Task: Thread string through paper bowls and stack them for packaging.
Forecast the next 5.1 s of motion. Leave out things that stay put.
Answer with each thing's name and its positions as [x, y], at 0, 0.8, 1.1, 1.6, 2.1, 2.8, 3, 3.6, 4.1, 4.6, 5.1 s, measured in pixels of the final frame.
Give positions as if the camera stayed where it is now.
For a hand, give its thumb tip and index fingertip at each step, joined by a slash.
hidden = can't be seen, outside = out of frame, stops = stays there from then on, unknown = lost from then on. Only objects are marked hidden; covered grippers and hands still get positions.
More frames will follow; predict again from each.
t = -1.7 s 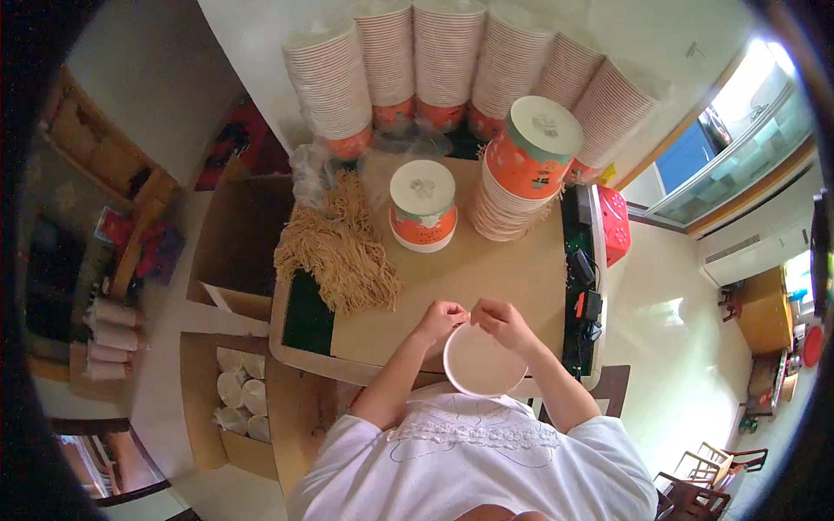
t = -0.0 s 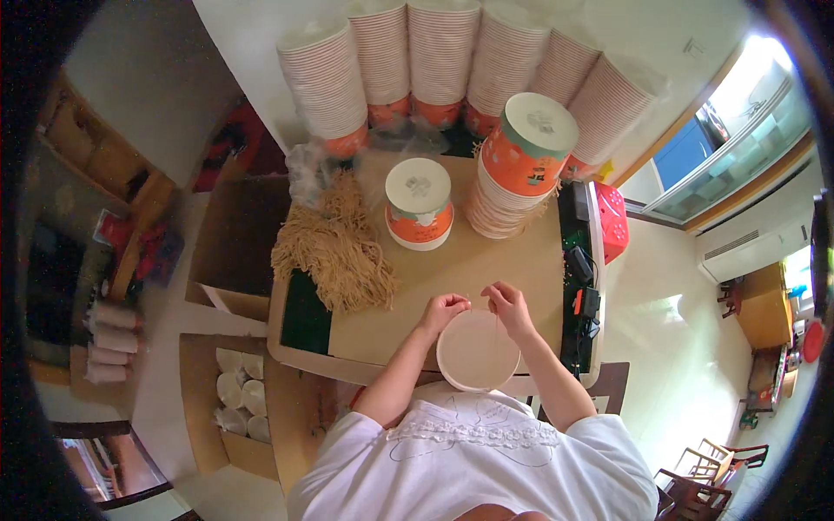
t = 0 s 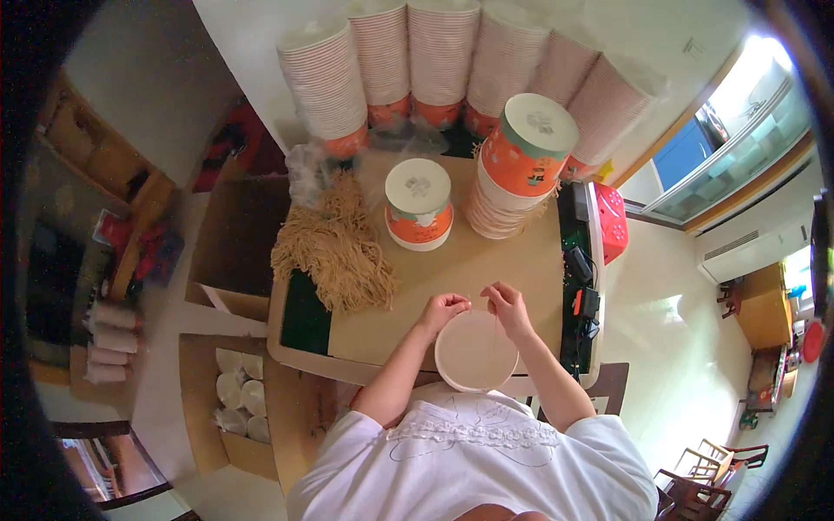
orange paper bowl: [476, 350] [475, 356] [474, 355] [484, 354] [477, 345] [492, 330] [501, 322] [540, 305] [569, 261] [593, 121] [560, 117]
tan string: [495, 326] [497, 331] [495, 332] [503, 330] [510, 327] [535, 298] [551, 293] [545, 247] [584, 250] [609, 158] [572, 148]
left hand: [470, 307]/[471, 309] [472, 321]/[470, 320] [466, 316]/[466, 318] [468, 311]/[471, 316] [456, 317]/[452, 313] [460, 304]/[457, 294] [466, 293]/[464, 282] [514, 287]/[517, 280] [517, 258]/[522, 240] [481, 208]/[478, 196] [465, 226]/[463, 222]
right hand: [487, 290]/[482, 299] [500, 287]/[498, 293] [498, 286]/[493, 293] [498, 285]/[493, 290] [504, 294]/[503, 297] [532, 296]/[529, 299] [548, 291]/[546, 294] [571, 268]/[564, 260] [630, 265]/[632, 233] [657, 158]/[657, 135] [612, 139]/[605, 115]

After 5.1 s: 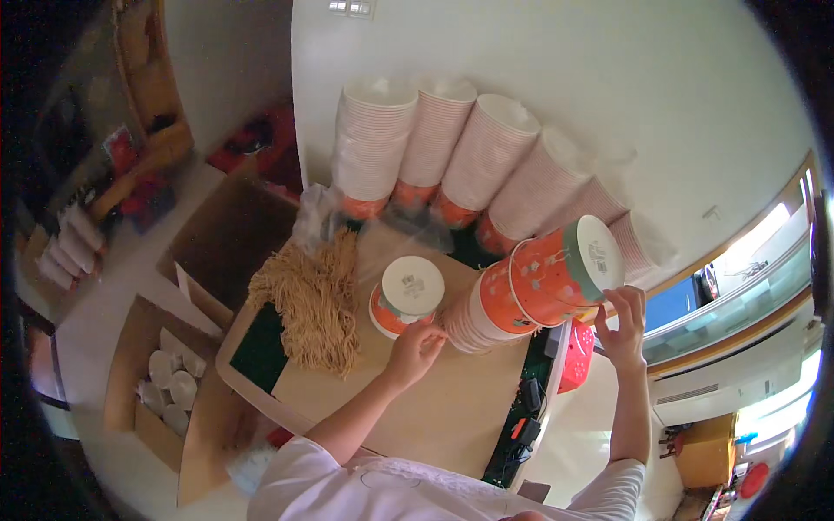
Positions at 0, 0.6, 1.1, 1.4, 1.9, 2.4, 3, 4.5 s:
orange paper bowl: [568, 271] [542, 277] [534, 285] stops
tan string: [568, 310] [541, 316] [534, 322] hidden hidden hidden hidden hidden
left hand: [444, 341]/[443, 337] [441, 346]/[440, 342] [441, 344]/[441, 340] [467, 291]/[468, 285] [485, 260]/[484, 259] [478, 271]/[475, 271] [487, 268]/[486, 269] [484, 274]/[480, 274]
right hand: [606, 311]/[610, 291] [575, 314]/[571, 294] [558, 323]/[552, 302] [561, 326]/[553, 303] [555, 326]/[551, 306] [524, 272]/[522, 265] [490, 258]/[487, 253] [566, 325]/[568, 319]

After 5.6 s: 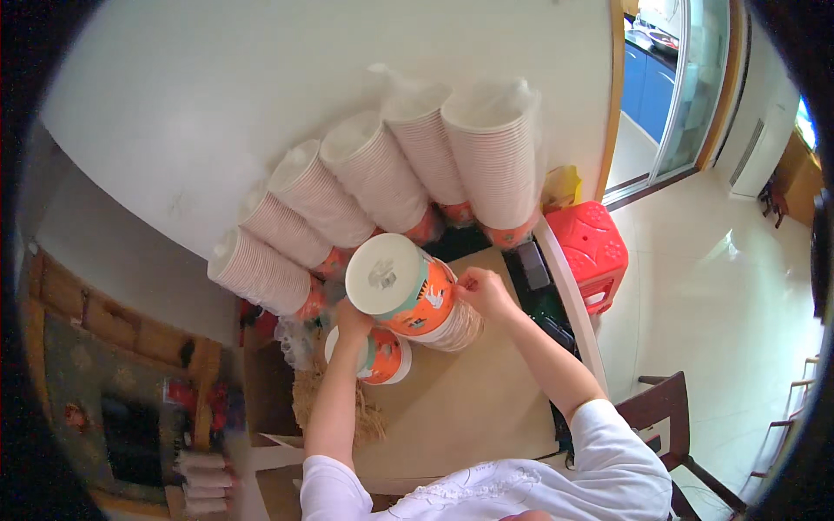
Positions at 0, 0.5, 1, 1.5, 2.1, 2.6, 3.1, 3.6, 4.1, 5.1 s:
orange paper bowl: [369, 352] [369, 352] [369, 352] [389, 347] [381, 350] [366, 393] [424, 411] stops
tan string: hidden hidden hidden hidden hidden hidden hidden hidden [343, 404] [432, 442]
left hand: [372, 299]/[369, 286] [374, 305]/[371, 296] [320, 371]/[318, 367] [362, 361]/[365, 360] [355, 355]/[361, 355] [330, 378]/[332, 375] [366, 421]/[365, 423] [353, 393]/[350, 392] [348, 406]/[350, 406] [424, 445]/[427, 441]
right hand: [459, 289]/[462, 285] [460, 288]/[463, 284] [445, 374]/[440, 372] [422, 346]/[421, 343] [420, 343]/[417, 344] [409, 372]/[408, 373] [476, 422]/[468, 420] [485, 426]/[477, 423] [468, 450]/[462, 448] [438, 422]/[437, 432]

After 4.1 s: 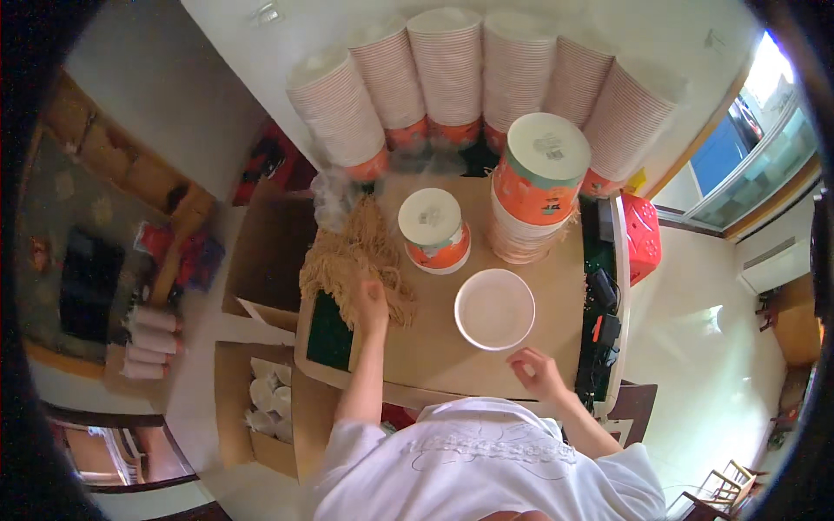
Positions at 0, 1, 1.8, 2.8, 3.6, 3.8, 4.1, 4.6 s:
orange paper bowl: [495, 309] [495, 309] [495, 309] [493, 308] [492, 305] [496, 308] [494, 313] [500, 347]
tan string: [370, 284] [491, 345] [496, 345] [492, 343] [494, 341] [520, 341] [577, 324] [479, 353]
left hand: [377, 287]/[377, 289] [472, 349]/[473, 346] [493, 346]/[495, 341] [489, 337]/[486, 345] [490, 336]/[487, 336] [478, 303]/[470, 290] [457, 302]/[454, 282] [455, 343]/[453, 327]
right hand: [514, 366]/[509, 362] [517, 322]/[511, 333] [505, 347]/[504, 346] [498, 343]/[497, 340] [501, 340]/[501, 337] [550, 315]/[550, 314] [617, 299]/[618, 299] [472, 340]/[471, 340]

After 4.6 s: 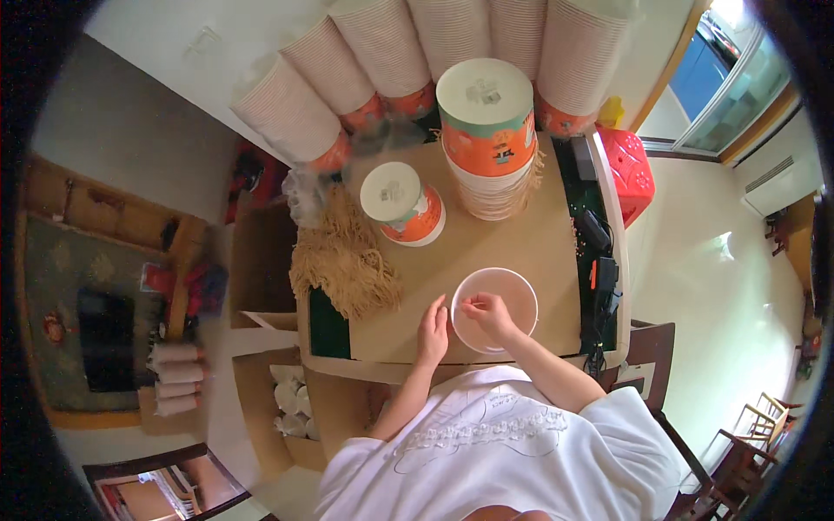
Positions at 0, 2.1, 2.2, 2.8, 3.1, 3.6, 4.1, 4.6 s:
orange paper bowl: [495, 310] [499, 325] [499, 326] [506, 329] [506, 330] [505, 331] [506, 331] [501, 336]
tan string: [474, 319] [471, 290] [472, 291] [481, 284] [483, 290] [480, 292] [478, 290] [472, 298]
left hand: [447, 312]/[443, 296] [464, 290]/[465, 286] [467, 290]/[468, 285] [478, 290]/[479, 291] [476, 291]/[478, 291] [474, 292]/[475, 294] [472, 293]/[473, 295] [464, 298]/[461, 302]
right hand: [465, 307]/[465, 307] [475, 282]/[476, 279] [475, 282]/[477, 279] [480, 267]/[490, 276] [481, 274]/[488, 279] [485, 278]/[491, 278] [485, 281]/[483, 272] [481, 290]/[483, 290]

